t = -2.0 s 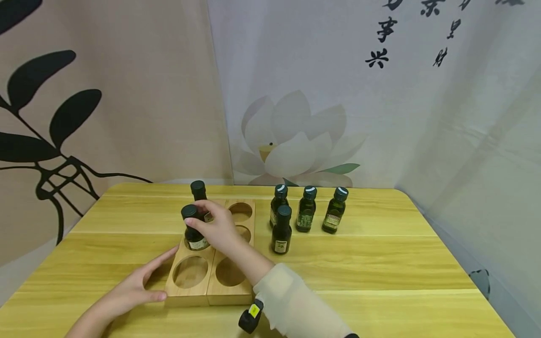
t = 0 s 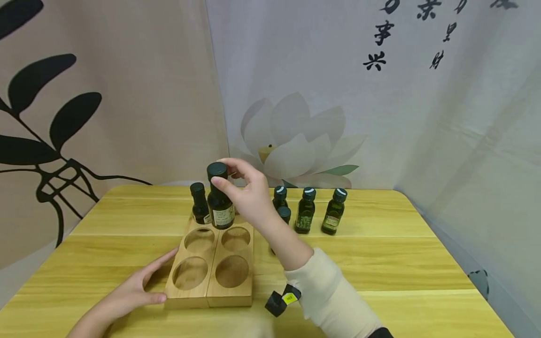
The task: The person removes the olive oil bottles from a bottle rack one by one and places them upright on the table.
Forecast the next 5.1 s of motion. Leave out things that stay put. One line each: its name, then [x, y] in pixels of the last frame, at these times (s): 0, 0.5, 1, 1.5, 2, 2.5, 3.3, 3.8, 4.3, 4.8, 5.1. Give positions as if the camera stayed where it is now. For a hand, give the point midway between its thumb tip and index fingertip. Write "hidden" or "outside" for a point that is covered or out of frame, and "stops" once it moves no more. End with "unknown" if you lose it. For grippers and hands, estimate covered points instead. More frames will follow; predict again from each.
dark olive oil bottle: [221, 199] [255, 188] [290, 182] [310, 187] [313, 205] [310, 223] [307, 234] stops
right hand: [210, 172] [249, 159] [288, 154] [309, 161] [313, 182] [309, 202] [306, 212] [308, 198] [279, 185] [238, 186] [219, 189]

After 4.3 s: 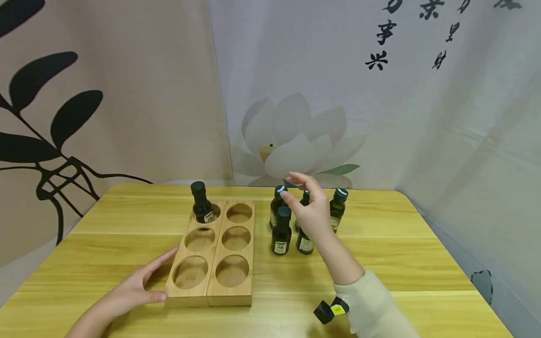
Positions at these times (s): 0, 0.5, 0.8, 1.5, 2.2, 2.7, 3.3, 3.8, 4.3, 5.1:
dark olive oil bottle: [202, 205] [202, 205] [202, 205] [202, 205] [201, 204] [201, 205] [202, 201] [207, 191] [220, 186] [268, 179]
right hand: [280, 184] [239, 185] [220, 188] [197, 183] [189, 186] [189, 186] [190, 177] [195, 166] [208, 160] [260, 152]

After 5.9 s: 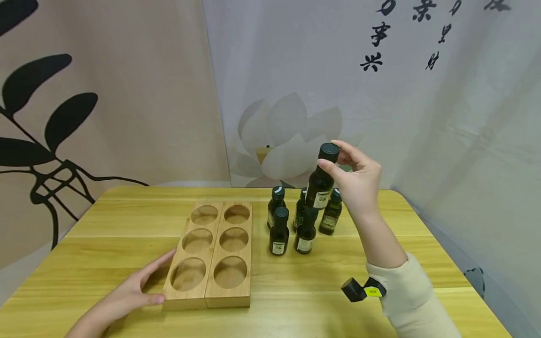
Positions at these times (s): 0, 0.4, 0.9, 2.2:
dark olive oil bottle: [321, 180] [342, 184] [348, 203] [336, 235]
right hand: [318, 151] [340, 157] [349, 178] [336, 214]

